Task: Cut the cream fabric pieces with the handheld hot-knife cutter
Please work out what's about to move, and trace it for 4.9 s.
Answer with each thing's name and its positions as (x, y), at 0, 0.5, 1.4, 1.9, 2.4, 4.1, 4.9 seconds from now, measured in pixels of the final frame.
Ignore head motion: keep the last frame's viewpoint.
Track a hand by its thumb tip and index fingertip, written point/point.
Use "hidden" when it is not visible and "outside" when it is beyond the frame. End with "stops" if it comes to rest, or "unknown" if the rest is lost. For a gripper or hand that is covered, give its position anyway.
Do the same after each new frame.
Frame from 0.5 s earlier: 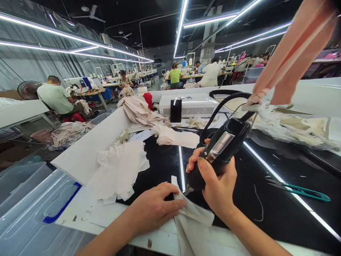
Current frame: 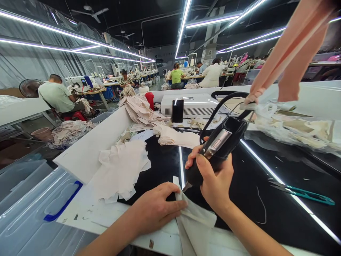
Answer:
black handheld hot-knife cutter: (217, 147) (214, 143) (254, 136) outside hidden hidden hidden
cream fabric piece: (192, 225) (193, 224) (188, 214) (187, 203) (186, 189) (178, 140) (178, 139)
left hand: (180, 210)/(188, 204) (181, 210)/(187, 203) (175, 190)/(174, 196) (226, 214)/(224, 216) (168, 184)/(175, 191) (164, 127)/(160, 127) (171, 133)/(170, 128)
right hand: (193, 154)/(204, 152) (192, 150)/(202, 148) (233, 149)/(245, 131) unknown

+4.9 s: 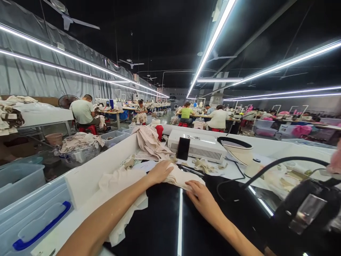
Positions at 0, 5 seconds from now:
left hand: (175, 170)/(174, 163) outside

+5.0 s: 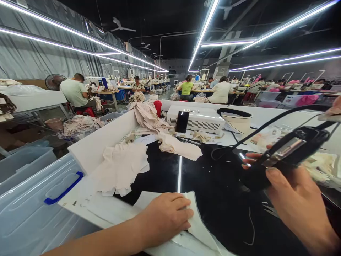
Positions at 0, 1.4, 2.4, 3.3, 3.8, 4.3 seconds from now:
cream fabric piece: (184, 217) (167, 214) (166, 214) stops
left hand: (191, 224)/(191, 216) (199, 211)/(198, 216) (197, 214)/(199, 210) stops

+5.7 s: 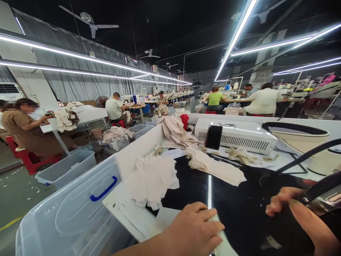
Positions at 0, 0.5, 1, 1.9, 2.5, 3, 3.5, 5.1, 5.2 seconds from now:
cream fabric piece: (178, 226) (190, 228) (185, 225) (184, 224) (184, 224) (183, 222) (182, 222) (180, 228) (183, 226)
left hand: (224, 239)/(223, 229) (215, 233)/(222, 223) outside outside outside outside outside (234, 252)/outside (232, 252)/outside

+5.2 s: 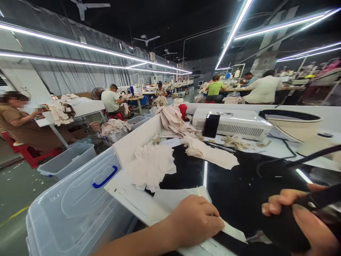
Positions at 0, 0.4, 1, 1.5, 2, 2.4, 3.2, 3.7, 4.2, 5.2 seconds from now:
black handheld hot-knife cutter: hidden outside (303, 189) (302, 191) (324, 199) (319, 204) outside (330, 199) (301, 164) (270, 166)
cream fabric piece: (178, 204) (179, 201) (176, 202) (176, 202) (177, 201) (176, 200) (177, 199) (188, 200) (202, 214) (193, 220)
left hand: (220, 222)/(213, 228) (218, 220)/(219, 228) (220, 222)/(221, 228) (221, 224)/(221, 230) (223, 225)/(221, 232) (219, 222)/(220, 231) (218, 223)/(220, 230) (207, 213)/(212, 214) (202, 218)/(211, 225) (210, 218)/(217, 207)

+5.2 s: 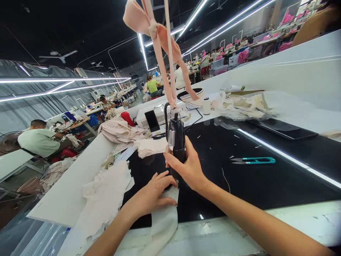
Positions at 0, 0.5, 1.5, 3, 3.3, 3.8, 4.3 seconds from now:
black handheld hot-knife cutter: (176, 144) (177, 148) (183, 150) (192, 158) (179, 148) (164, 145) (165, 146)
cream fabric piece: (164, 220) (165, 221) (164, 229) (162, 228) stops
left hand: (176, 206)/(176, 192) (176, 205)/(180, 186) (166, 203)/(168, 200) (163, 196)/(171, 195) stops
right hand: (164, 153)/(172, 149) (163, 160)/(171, 154) (167, 160)/(175, 152) (174, 167)/(183, 153) (164, 156)/(173, 143) (151, 153)/(160, 146) (153, 155)/(160, 148)

